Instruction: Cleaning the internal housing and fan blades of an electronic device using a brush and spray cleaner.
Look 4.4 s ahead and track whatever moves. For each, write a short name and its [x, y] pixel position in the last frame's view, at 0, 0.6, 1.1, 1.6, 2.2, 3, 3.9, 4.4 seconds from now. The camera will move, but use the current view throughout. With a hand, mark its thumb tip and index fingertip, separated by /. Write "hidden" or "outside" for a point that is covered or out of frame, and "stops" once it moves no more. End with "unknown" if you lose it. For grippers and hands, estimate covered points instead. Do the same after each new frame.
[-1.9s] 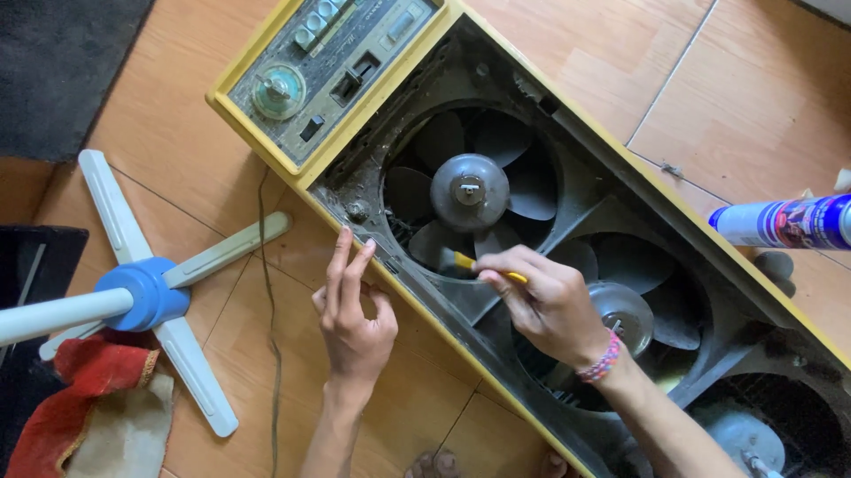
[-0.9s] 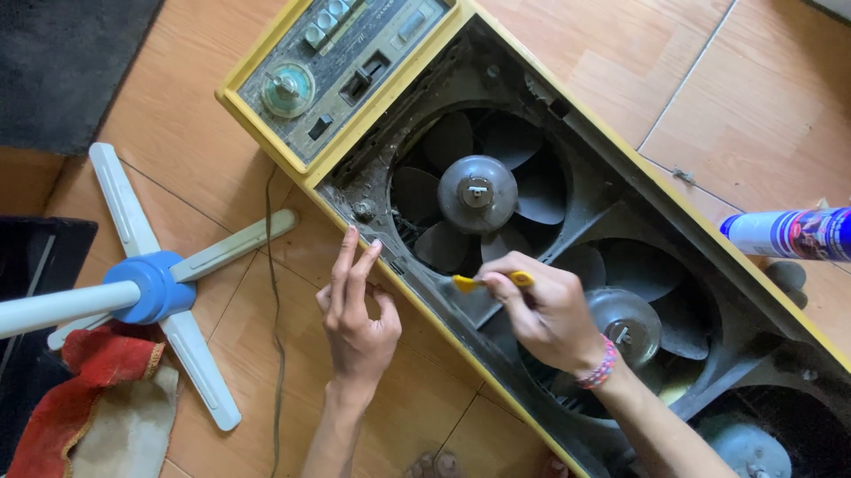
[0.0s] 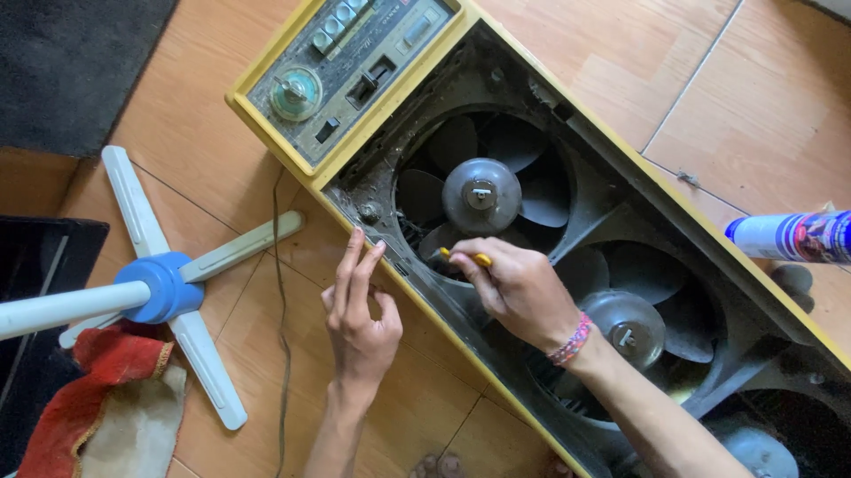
small yellow-handled brush: [460, 256] [421, 234] [437, 223] [435, 243] [427, 201] [414, 194] [410, 205] [412, 205]
left hand: [374, 289]/[383, 242] [372, 293]/[355, 247] [371, 290]/[356, 246] [370, 289]/[358, 248] [371, 289]/[362, 247] [370, 291]/[362, 250] [374, 294]/[356, 253] [363, 252]/[371, 232]
right hand: [463, 259]/[450, 256] [431, 240]/[418, 228] [457, 211]/[435, 217] [440, 233]/[423, 242] [437, 191]/[418, 195] [421, 193]/[409, 191] [412, 208]/[407, 203] [425, 208]/[407, 207]

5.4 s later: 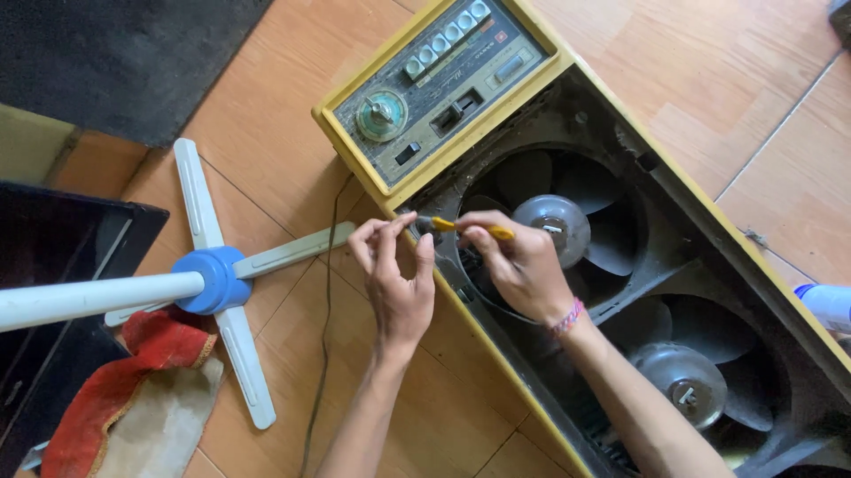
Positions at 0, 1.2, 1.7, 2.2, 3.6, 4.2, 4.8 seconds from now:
small yellow-handled brush: [463, 227] [463, 206] [436, 190] [471, 195] [489, 207] [501, 199] [475, 207]
left hand: [428, 236]/[420, 218] [462, 274]/[390, 216] stops
right hand: [472, 229]/[456, 222] [464, 200]/[455, 201] [427, 188]/[434, 199] [470, 191]/[460, 192] [499, 222]/[482, 209] [520, 190]/[495, 191] [484, 205]/[470, 192]

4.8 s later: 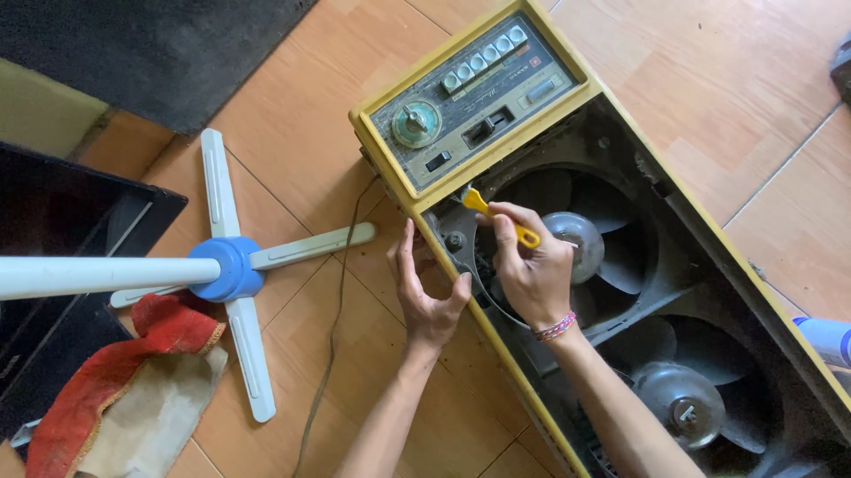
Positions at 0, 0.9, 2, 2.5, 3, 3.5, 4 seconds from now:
small yellow-handled brush: [495, 216] [499, 212] [474, 214] [510, 193] [508, 216] [521, 218] [555, 187]
right hand: [503, 215]/[491, 202] [510, 214]/[500, 198] [473, 204]/[466, 205] [511, 187]/[499, 189] [508, 217]/[506, 214] [526, 220]/[518, 216] [553, 190]/[550, 184]

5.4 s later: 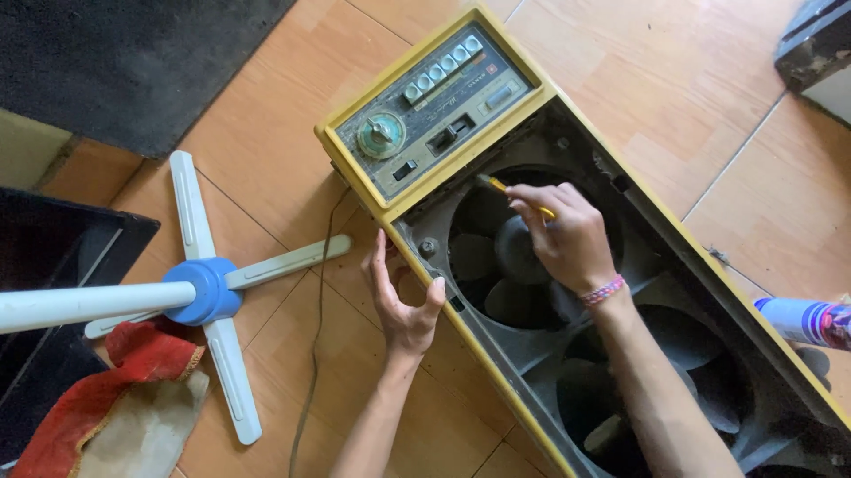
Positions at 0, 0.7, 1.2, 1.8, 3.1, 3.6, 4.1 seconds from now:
small yellow-handled brush: [516, 197] [566, 165] [591, 146] [561, 170] [592, 156] [604, 162] [594, 175]
right hand: [514, 199]/[506, 192] [557, 172]/[549, 160] [590, 133]/[576, 142] [574, 152]/[549, 170] [590, 163]/[589, 157] [613, 151]/[597, 162] [587, 170]/[581, 171]

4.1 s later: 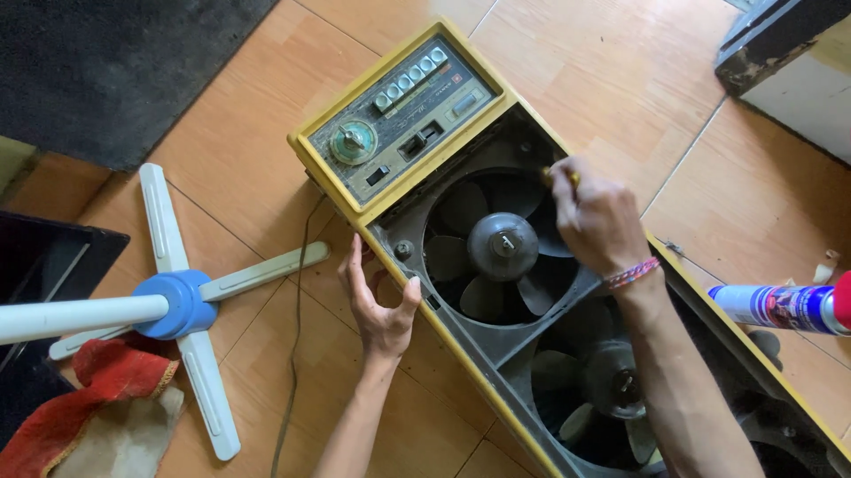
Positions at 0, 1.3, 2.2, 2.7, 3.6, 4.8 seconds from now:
small yellow-handled brush: [558, 177] [569, 214] [557, 202] [559, 146] [508, 176] [491, 192]
right hand: [552, 172]/[546, 173] [572, 232]/[557, 217] [558, 208]/[541, 197] [566, 141]/[542, 144] [509, 179]/[497, 182] [486, 201]/[480, 190]

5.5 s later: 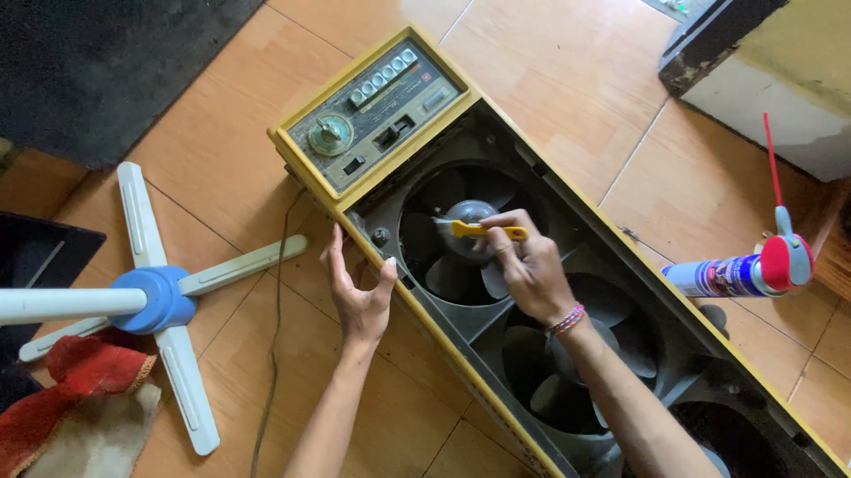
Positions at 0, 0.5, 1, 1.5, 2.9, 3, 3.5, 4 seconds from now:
small yellow-handled brush: [481, 231] [420, 232] [373, 210] [385, 223] [423, 229] [413, 227] [462, 274] [513, 285]
right hand: [492, 230]/[475, 221] [431, 229]/[418, 225] [367, 216]/[373, 220] [387, 223]/[387, 229] [428, 210]/[416, 225] [425, 214]/[408, 223] [463, 252]/[459, 276] [512, 268]/[508, 285]

